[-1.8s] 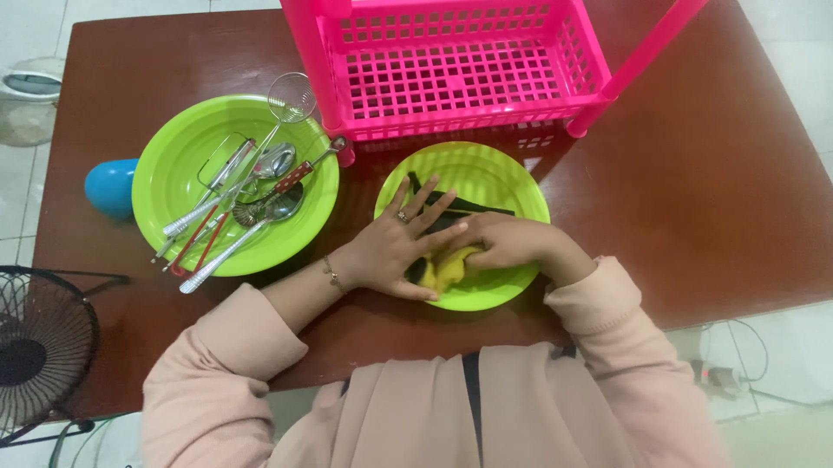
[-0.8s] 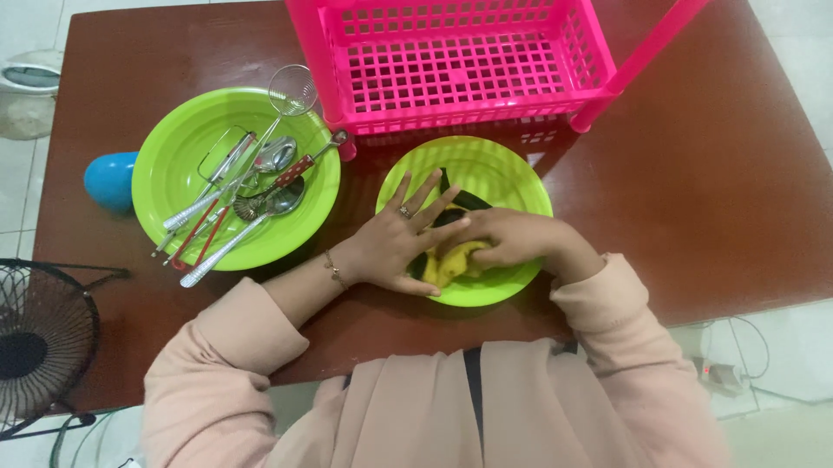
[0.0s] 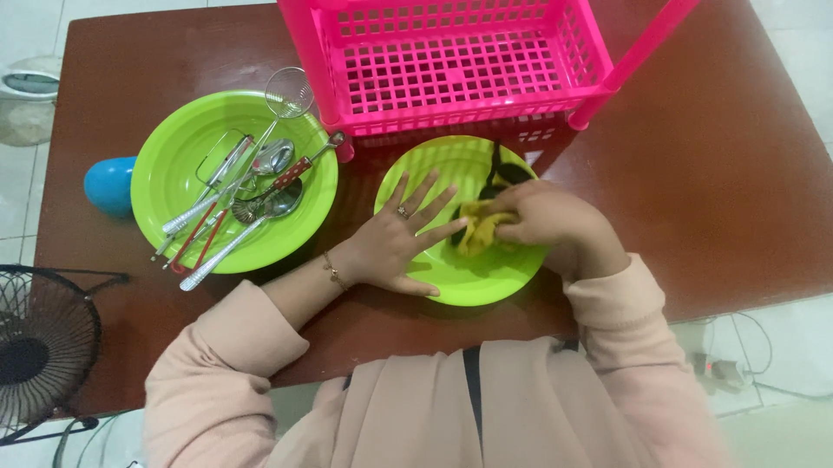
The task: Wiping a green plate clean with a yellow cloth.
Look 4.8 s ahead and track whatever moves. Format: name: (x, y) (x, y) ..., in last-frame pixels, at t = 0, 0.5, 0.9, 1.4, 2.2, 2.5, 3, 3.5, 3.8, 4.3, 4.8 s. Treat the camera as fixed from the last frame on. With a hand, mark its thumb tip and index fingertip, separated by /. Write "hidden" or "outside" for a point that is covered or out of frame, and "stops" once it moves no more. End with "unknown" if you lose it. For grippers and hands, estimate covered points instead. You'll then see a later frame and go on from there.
yellow and black cloth: (487, 213) (460, 210) (470, 179) (452, 244) (460, 160) (461, 161) (484, 147) (494, 144) stops
left hand: (442, 292)/(468, 222) (442, 294)/(469, 222) (442, 293)/(468, 222) (440, 295)/(468, 224) (439, 291)/(447, 261) stops
right hand: (501, 236)/(489, 218) (455, 245)/(440, 213) (468, 222)/(458, 191) (471, 272)/(442, 262) (464, 209)/(441, 180) (463, 204)/(442, 172) (493, 189)/(492, 133) (495, 177)/(504, 137) stops

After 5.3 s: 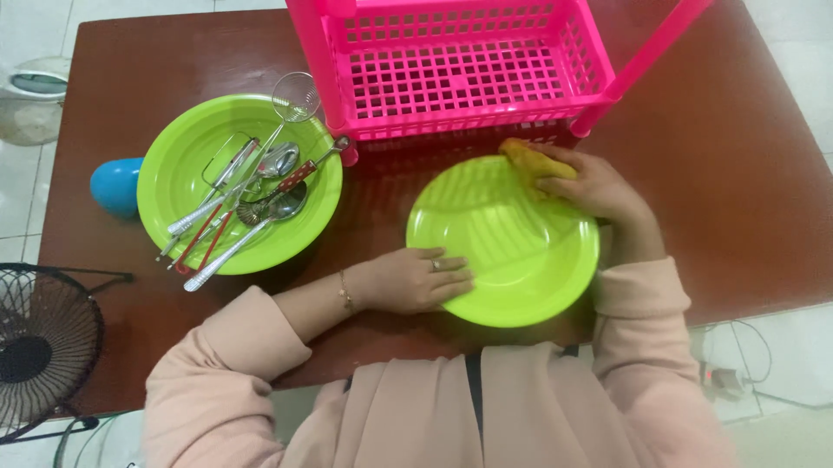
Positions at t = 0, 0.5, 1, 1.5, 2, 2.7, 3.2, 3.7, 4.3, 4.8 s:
green plastic plate: (502, 241) (511, 210) (476, 223) (461, 225) (470, 247) stops
yellow and black cloth: (536, 166) (614, 232) (593, 225) (571, 177) (524, 190) (524, 172) (528, 171) (531, 171) (466, 215) (456, 198)
left hand: (450, 307)/(470, 281) (399, 237)/(423, 232) (389, 189)/(401, 170) (387, 185)/(397, 163) (450, 249)/(416, 179) (452, 250)/(421, 188) (454, 249)/(421, 192) (452, 251)/(422, 191) (412, 286)/(401, 199) (415, 289)/(398, 204)
right hand: (538, 188)/(538, 153) (609, 183)/(588, 185) (564, 204)/(559, 192) (589, 141)/(587, 143) (539, 166)/(536, 157) (551, 148)/(537, 157) (562, 148)/(546, 157) (567, 152)/(549, 156) (438, 272)/(413, 244) (434, 237)/(427, 201)

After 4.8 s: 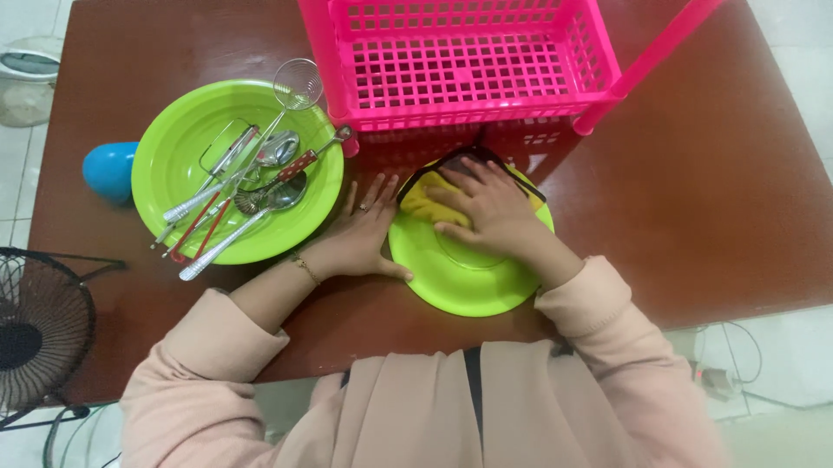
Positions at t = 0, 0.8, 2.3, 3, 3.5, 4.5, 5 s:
yellow and black cloth: (458, 191) (505, 181) (453, 222) (510, 183) (442, 193) (449, 192) (489, 165)
right hand: (435, 230)/(429, 193) (509, 208)/(500, 172) (416, 273)/(409, 243) (496, 211)/(496, 173) (422, 234)/(416, 206) (434, 238)/(423, 207) (483, 190)/(475, 159)

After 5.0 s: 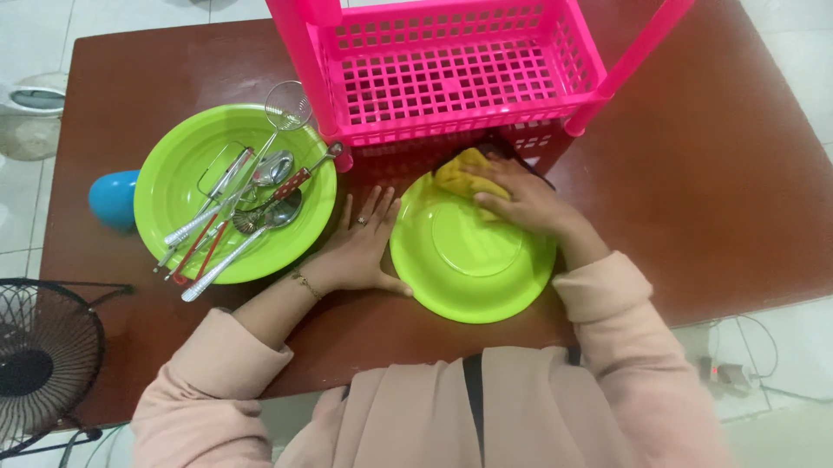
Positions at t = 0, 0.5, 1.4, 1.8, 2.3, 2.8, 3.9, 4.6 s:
yellow and black cloth: (479, 173) (505, 246) (464, 181) (447, 237) (530, 213) (433, 198) (462, 175) (466, 171)
right hand: (475, 198)/(465, 168) (477, 306)/(469, 255) (446, 209)/(446, 177) (427, 299)/(409, 267) (511, 249)/(514, 196) (423, 242)/(416, 214) (456, 205)/(451, 169) (452, 200)/(450, 166)

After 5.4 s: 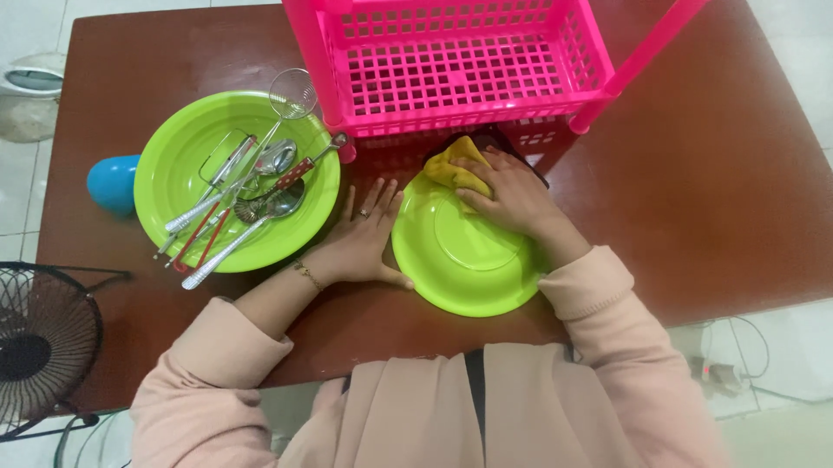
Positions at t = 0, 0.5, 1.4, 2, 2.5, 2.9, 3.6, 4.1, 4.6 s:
yellow and black cloth: (471, 166) (472, 166) (473, 165) (449, 192) (475, 166) (475, 165) (515, 182) (479, 236) (447, 180)
right hand: (459, 193)/(457, 159) (458, 197)/(456, 160) (459, 196)/(457, 161) (440, 231)/(426, 200) (467, 197)/(461, 164) (467, 196)/(460, 162) (505, 213)/(503, 175) (465, 296)/(449, 257) (440, 211)/(443, 182)

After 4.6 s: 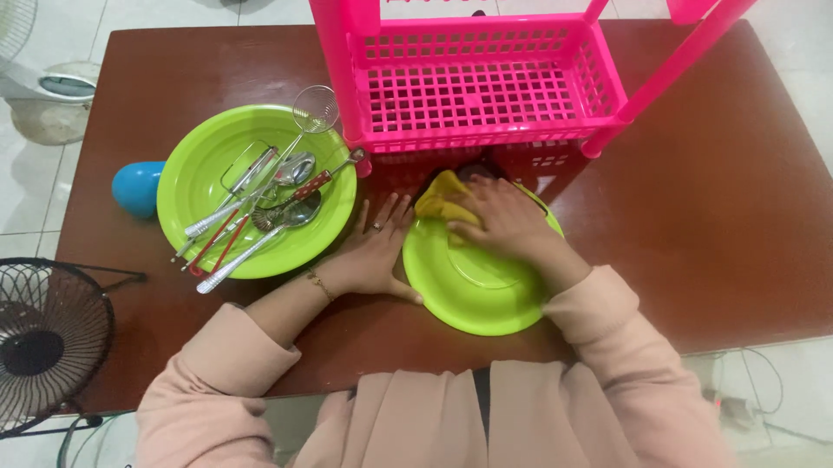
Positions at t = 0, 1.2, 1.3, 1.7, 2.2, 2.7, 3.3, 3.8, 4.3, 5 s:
yellow and black cloth: (459, 199) (479, 186) (474, 188) (461, 246) (549, 231) (452, 205) (457, 200) (539, 214) (483, 248) (482, 189)
right hand: (452, 229)/(456, 201) (468, 214)/(469, 184) (462, 219)/(467, 190) (441, 299)/(431, 268) (529, 266)/(543, 221) (447, 238)/(443, 210) (449, 235)/(451, 205) (526, 250)/(531, 204) (471, 311)/(454, 266) (473, 220)/(475, 189)

